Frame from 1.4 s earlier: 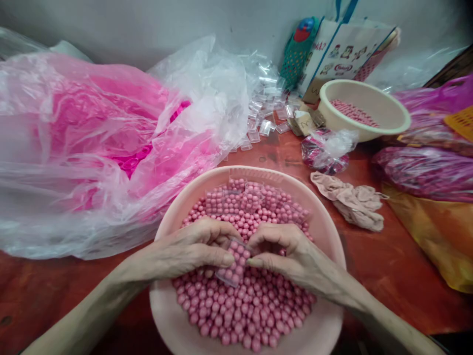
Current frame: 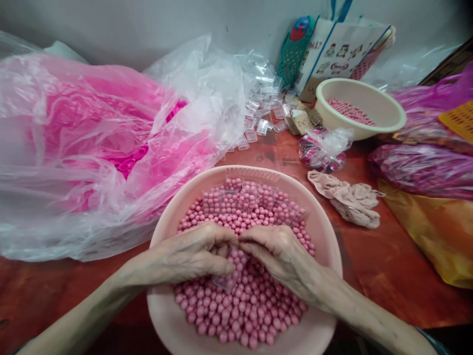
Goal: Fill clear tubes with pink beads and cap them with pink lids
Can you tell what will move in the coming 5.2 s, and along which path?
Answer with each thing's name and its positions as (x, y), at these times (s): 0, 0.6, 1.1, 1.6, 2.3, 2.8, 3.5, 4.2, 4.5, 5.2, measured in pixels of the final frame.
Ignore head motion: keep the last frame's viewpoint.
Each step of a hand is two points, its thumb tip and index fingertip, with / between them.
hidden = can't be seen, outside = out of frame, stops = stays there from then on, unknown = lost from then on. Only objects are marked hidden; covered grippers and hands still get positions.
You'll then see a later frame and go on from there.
small clear plastic box: (232, 266) (227, 262) (234, 237) (240, 242) (244, 251) (249, 259) (262, 231) (274, 208) (270, 213) (270, 213)
small clear plastic box: hidden hidden hidden hidden hidden hidden (194, 271) (194, 271) (202, 265) (215, 258)
left hand: (230, 270)/(242, 249) (230, 269)/(239, 261) (237, 241)/(235, 239) (230, 241)/(237, 229) (238, 250)/(241, 249) (239, 252)/(259, 243) (234, 235)/(241, 225) (196, 239)/(206, 232) (160, 282)/(196, 271) (195, 251)/(219, 235)
right hand: (249, 253)/(240, 244) (253, 252)/(240, 239) (248, 246)/(241, 228) (245, 247)/(247, 246) (253, 256)/(258, 257) (253, 260)/(257, 261) (264, 239)/(264, 235) (275, 219)/(282, 203) (252, 252)/(244, 238) (269, 263)/(248, 253)

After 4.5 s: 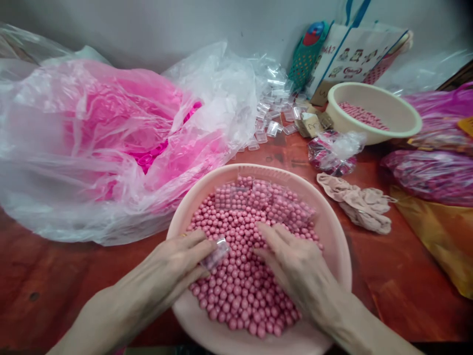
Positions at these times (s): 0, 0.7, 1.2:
small clear plastic box: (215, 253) (228, 248) (238, 243)
left hand: (175, 267)/(208, 259) (207, 241)/(230, 228) (240, 259)/(246, 228)
right hand: (261, 246)/(254, 232) (278, 258)/(257, 247) unknown

